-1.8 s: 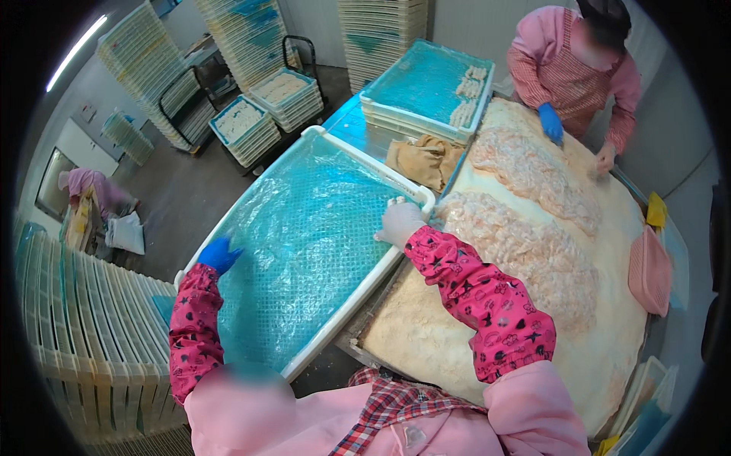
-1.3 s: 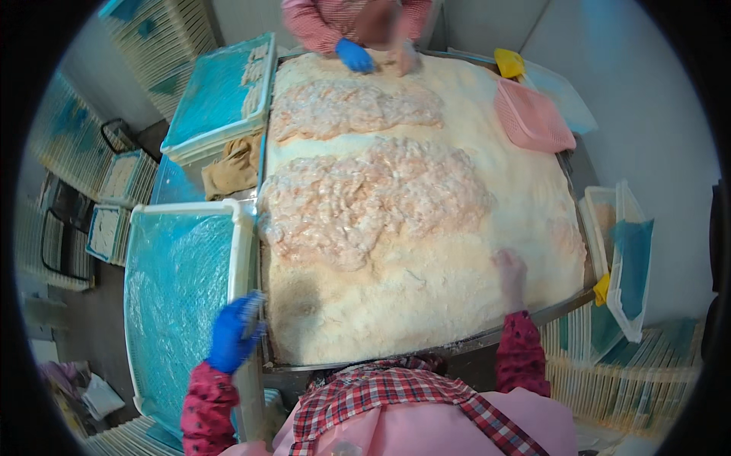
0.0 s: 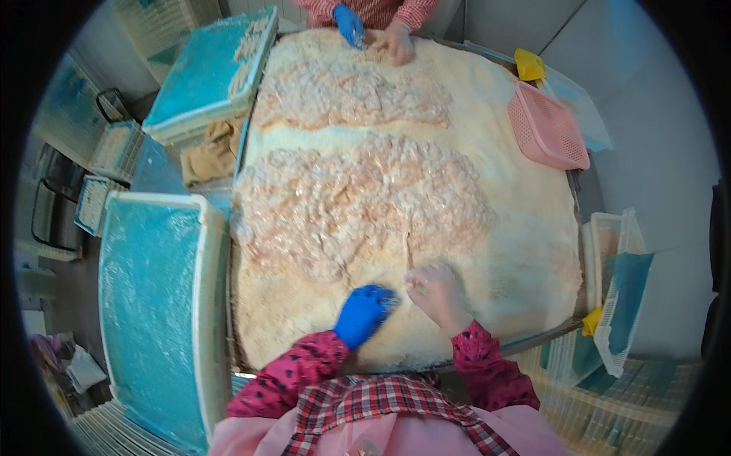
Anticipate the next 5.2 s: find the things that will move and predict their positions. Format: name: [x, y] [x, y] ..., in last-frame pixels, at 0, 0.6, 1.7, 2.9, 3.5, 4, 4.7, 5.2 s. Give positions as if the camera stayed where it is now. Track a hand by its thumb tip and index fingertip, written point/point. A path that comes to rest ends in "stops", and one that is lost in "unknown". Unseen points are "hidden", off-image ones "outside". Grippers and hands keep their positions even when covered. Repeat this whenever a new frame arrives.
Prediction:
floured chicken strip: [409, 249] [355, 296] [391, 316] [203, 251] hidden hidden hidden [177, 310]
floured chicken strip: hidden hidden hidden hidden hidden [324, 319] [357, 296] [361, 293]
left hand: [388, 308]/[396, 298] [364, 306]/[370, 288] [376, 293]/[387, 280] [224, 253]/[215, 230] [356, 303]/[353, 275] [308, 315]/[313, 297] [357, 301]/[356, 287] [344, 270]/[356, 251]
right hand: [413, 286]/[413, 279] [423, 286]/[433, 270] [383, 301]/[389, 263] [452, 238]/[450, 225] [412, 309]/[411, 285] [356, 312]/[347, 295] [407, 298]/[403, 283] [363, 336]/[359, 303]

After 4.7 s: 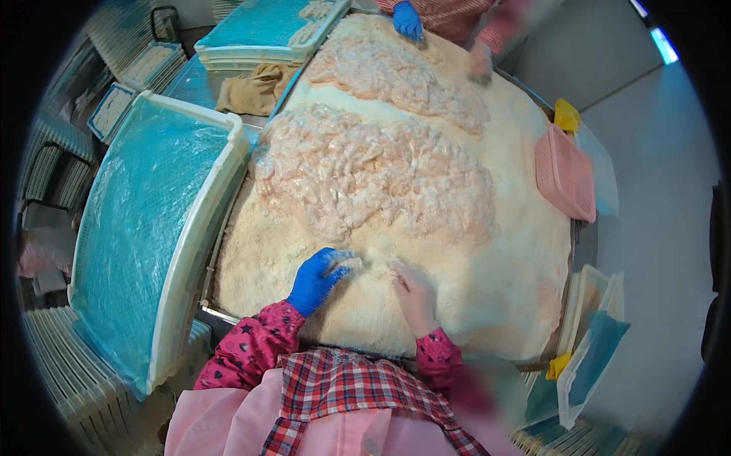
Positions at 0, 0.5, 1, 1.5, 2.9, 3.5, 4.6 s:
floured chicken strip: [348, 263] [355, 258] [364, 232] [388, 268] [133, 271] [158, 293] [158, 293]
left hand: [347, 269]/[350, 255] [343, 234]/[360, 220] [367, 257]/[370, 224] [379, 276]/[386, 244] [126, 254]/[141, 239] [328, 313]/[335, 265] [358, 278]/[372, 259]
right hand: [395, 281]/[395, 265] [349, 298]/[355, 264] [357, 298]/[364, 234] [385, 298]/[406, 244] [465, 184]/[464, 176] [396, 293]/[400, 268] [418, 277]/[423, 264]

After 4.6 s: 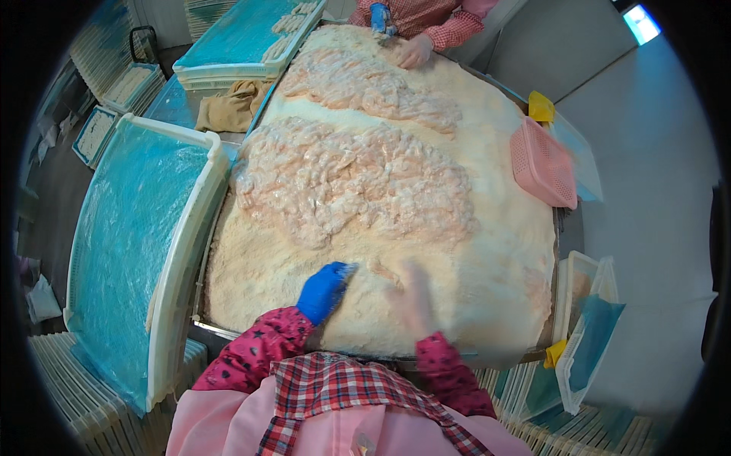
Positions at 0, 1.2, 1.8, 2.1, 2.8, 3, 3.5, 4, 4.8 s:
floured chicken strip: [383, 274] [362, 287] [337, 295] [191, 189] [187, 194] stops
floured chicken strip: hidden hidden hidden hidden [390, 279] [353, 274] [337, 281] [365, 286] hidden
left hand: [343, 286]/[356, 266] [351, 290]/[353, 269] [322, 268]/[346, 267] [173, 183]/[191, 163] [291, 282]/[285, 250] [336, 285]/[339, 266] [327, 267]/[345, 265] [334, 299]/[339, 270] [343, 287]/[338, 266]
right hand: [402, 281]/[407, 267] [348, 284]/[352, 250] [385, 240]/[400, 211] [453, 215]/[458, 206] [404, 278]/[406, 264] [380, 291]/[379, 276] [382, 290]/[385, 279] [350, 285]/[350, 250] [453, 233]/[458, 228]

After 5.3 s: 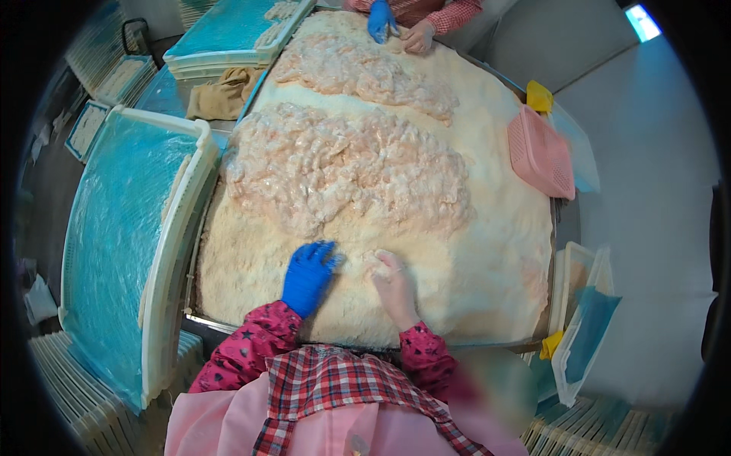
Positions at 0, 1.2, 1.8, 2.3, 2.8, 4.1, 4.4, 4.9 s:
floured chicken strip: [363, 260] [350, 288] [147, 251] [141, 280] stops
floured chicken strip: hidden hidden hidden [358, 277] [370, 267] [229, 286] [139, 352] [132, 375]
left hand: [331, 273]/[340, 255] [351, 257]/[367, 251] [137, 241]/[152, 219] [253, 273]/[245, 238] [365, 279]/[368, 263] [215, 265]/[239, 247] [129, 353]/[136, 343] [304, 275]/[299, 249]
right hand: [384, 270]/[393, 249] [382, 272]/[391, 241] [395, 277]/[395, 261] [386, 292]/[387, 273] [401, 279]/[408, 260] [476, 204]/[483, 198] [474, 190]/[474, 185] [358, 286]/[357, 267]

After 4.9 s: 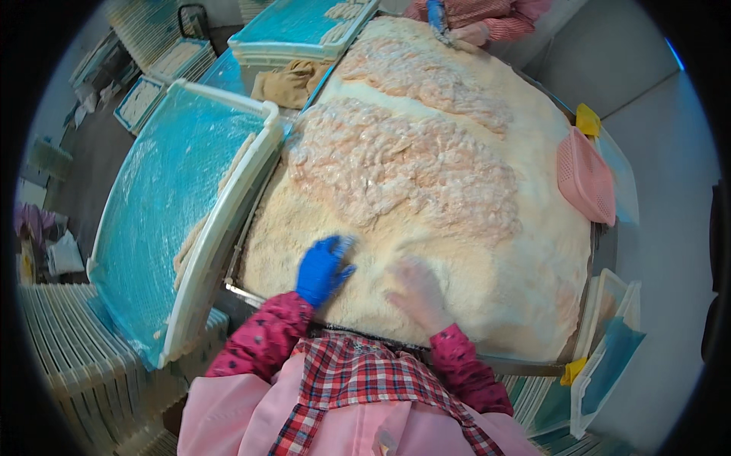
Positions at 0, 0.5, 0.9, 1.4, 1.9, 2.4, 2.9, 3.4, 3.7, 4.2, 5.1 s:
floured chicken strip: [397, 262] [381, 261] [388, 252] [405, 245] [411, 271] [401, 256] [350, 269] [163, 290] [148, 316] [161, 322] [161, 322]
floured chicken strip: hidden hidden hidden hidden hidden hidden hidden hidden [516, 222] [425, 274] [403, 259]
left hand: [351, 264]/[350, 238] [372, 271]/[378, 252] [368, 236]/[389, 228] [394, 271]/[403, 224] [403, 274]/[407, 251] [375, 297]/[395, 241] [328, 240]/[357, 232] [136, 282]/[152, 254] [144, 291]/[161, 287] [281, 289]/[271, 245] [397, 272]/[405, 260]
right hand: [402, 283]/[403, 264] [428, 282]/[426, 267] [412, 264]/[411, 250] [391, 285]/[412, 224] [422, 278]/[446, 240] [377, 298]/[406, 241] [447, 237]/[478, 221] [513, 226]/[518, 222] [510, 222]/[515, 220] [436, 285]/[444, 255] [531, 234]/[537, 230]

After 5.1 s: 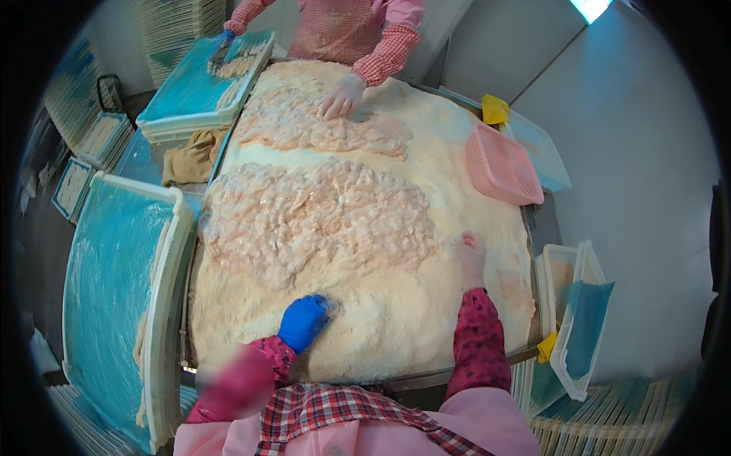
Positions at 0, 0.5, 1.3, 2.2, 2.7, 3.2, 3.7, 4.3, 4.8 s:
floured chicken strip: [330, 306] [339, 314] [330, 307] [165, 246] [154, 242] [150, 257] stops
floured chicken strip: hidden hidden hidden hidden hidden [353, 305] [301, 311] [334, 305] [331, 294]
left hand: [329, 318]/[333, 305] [326, 333]/[320, 303] [308, 296]/[332, 279] [149, 234]/[164, 220] [140, 235]/[141, 223] [348, 332]/[349, 307] [300, 322]/[303, 306] [323, 322]/[330, 303] [331, 324]/[329, 295]
right hand: [451, 241]/[457, 236] [363, 311]/[363, 290] [302, 338]/[290, 304] [377, 192]/[372, 182] [374, 196]/[375, 188] [366, 311]/[366, 292] [393, 240]/[394, 231] [364, 311]/[373, 292] [345, 319]/[337, 287]

